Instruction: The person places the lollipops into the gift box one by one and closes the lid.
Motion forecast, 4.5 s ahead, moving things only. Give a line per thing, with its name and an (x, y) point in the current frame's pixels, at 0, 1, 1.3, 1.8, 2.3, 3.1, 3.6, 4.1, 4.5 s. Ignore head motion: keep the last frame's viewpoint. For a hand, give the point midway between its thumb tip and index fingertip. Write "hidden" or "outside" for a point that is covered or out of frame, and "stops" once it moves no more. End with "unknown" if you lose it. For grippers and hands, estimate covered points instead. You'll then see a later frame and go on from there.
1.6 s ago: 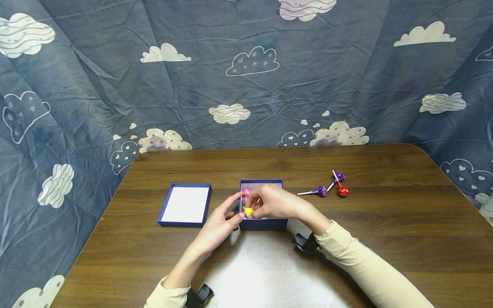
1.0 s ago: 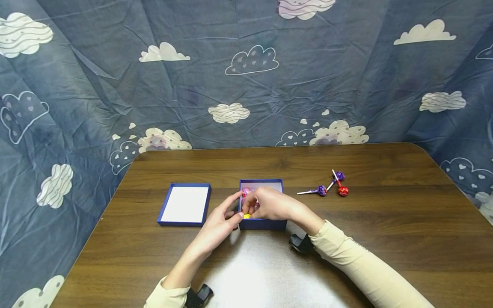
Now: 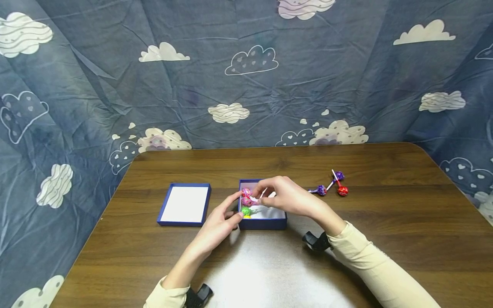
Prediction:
purple lollipop: (320, 190) (320, 190) (320, 190) (320, 191) (319, 198) (313, 205) (308, 202) (301, 199) (296, 196)
right hand: (264, 199) (309, 183) (321, 187) (327, 190) (323, 199) (317, 206) (311, 204) (305, 201) (301, 196)

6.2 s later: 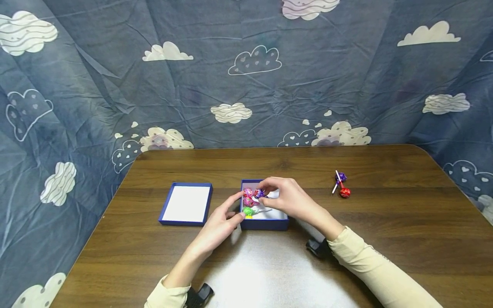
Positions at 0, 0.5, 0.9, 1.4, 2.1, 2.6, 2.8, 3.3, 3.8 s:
right hand: (265, 194) (262, 194) (262, 195) (262, 196) (264, 193) (272, 187) (280, 186) (308, 185) (339, 189)

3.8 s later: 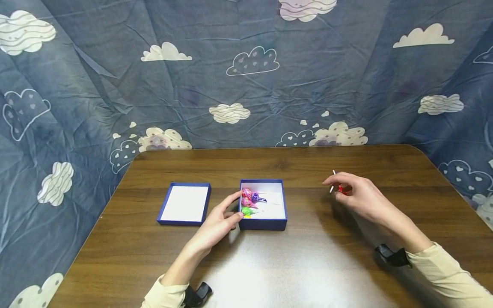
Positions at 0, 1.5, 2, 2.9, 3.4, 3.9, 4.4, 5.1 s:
red lollipop: (342, 191) (338, 199) (330, 197) (302, 187) (282, 187) (266, 190) (257, 198) (255, 205)
right hand: (336, 189) (344, 199) (333, 198) (307, 189) (287, 188) (272, 192) (262, 200) (258, 207)

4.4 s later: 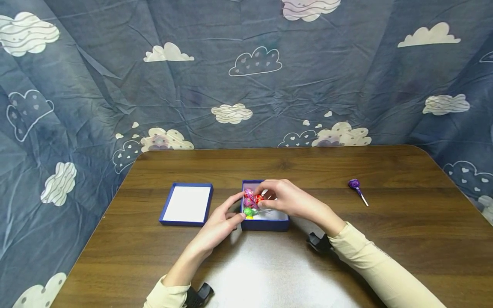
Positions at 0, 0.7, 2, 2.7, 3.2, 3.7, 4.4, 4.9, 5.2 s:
red lollipop: (260, 199) (257, 206) (258, 210) stops
right hand: (264, 201) (260, 208) (265, 203) (282, 194) (311, 188) (338, 187) (363, 183) (358, 183) (354, 183)

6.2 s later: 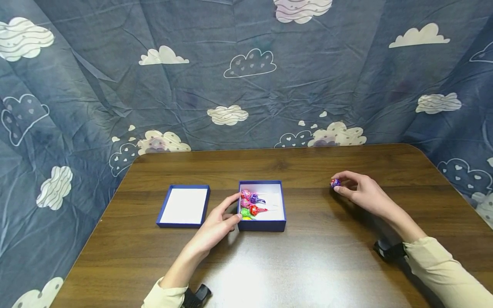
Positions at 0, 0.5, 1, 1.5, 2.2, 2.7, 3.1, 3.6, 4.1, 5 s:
purple lollipop: (336, 183) (320, 187) (300, 193) (279, 197) (259, 202) (259, 212) (257, 215) stops
right hand: (338, 184) (324, 188) (306, 194) (284, 198) (266, 203) (265, 213) (265, 216) (264, 216) (265, 213) (264, 204)

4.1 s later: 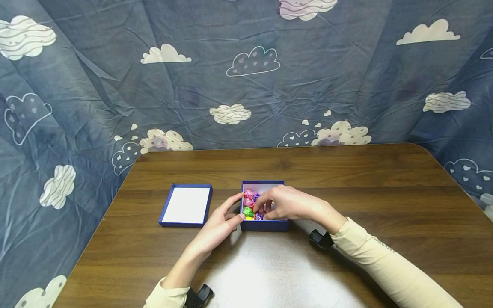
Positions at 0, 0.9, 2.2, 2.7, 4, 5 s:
blue gift box lid: (186, 205) (186, 205) (186, 205) (185, 207) (187, 213) (234, 191)
left hand: (251, 203) (244, 204) (164, 200) (175, 207) (172, 212) (213, 192)
right hand: (268, 214) (267, 205) (212, 203) (214, 208) (219, 215) (270, 185)

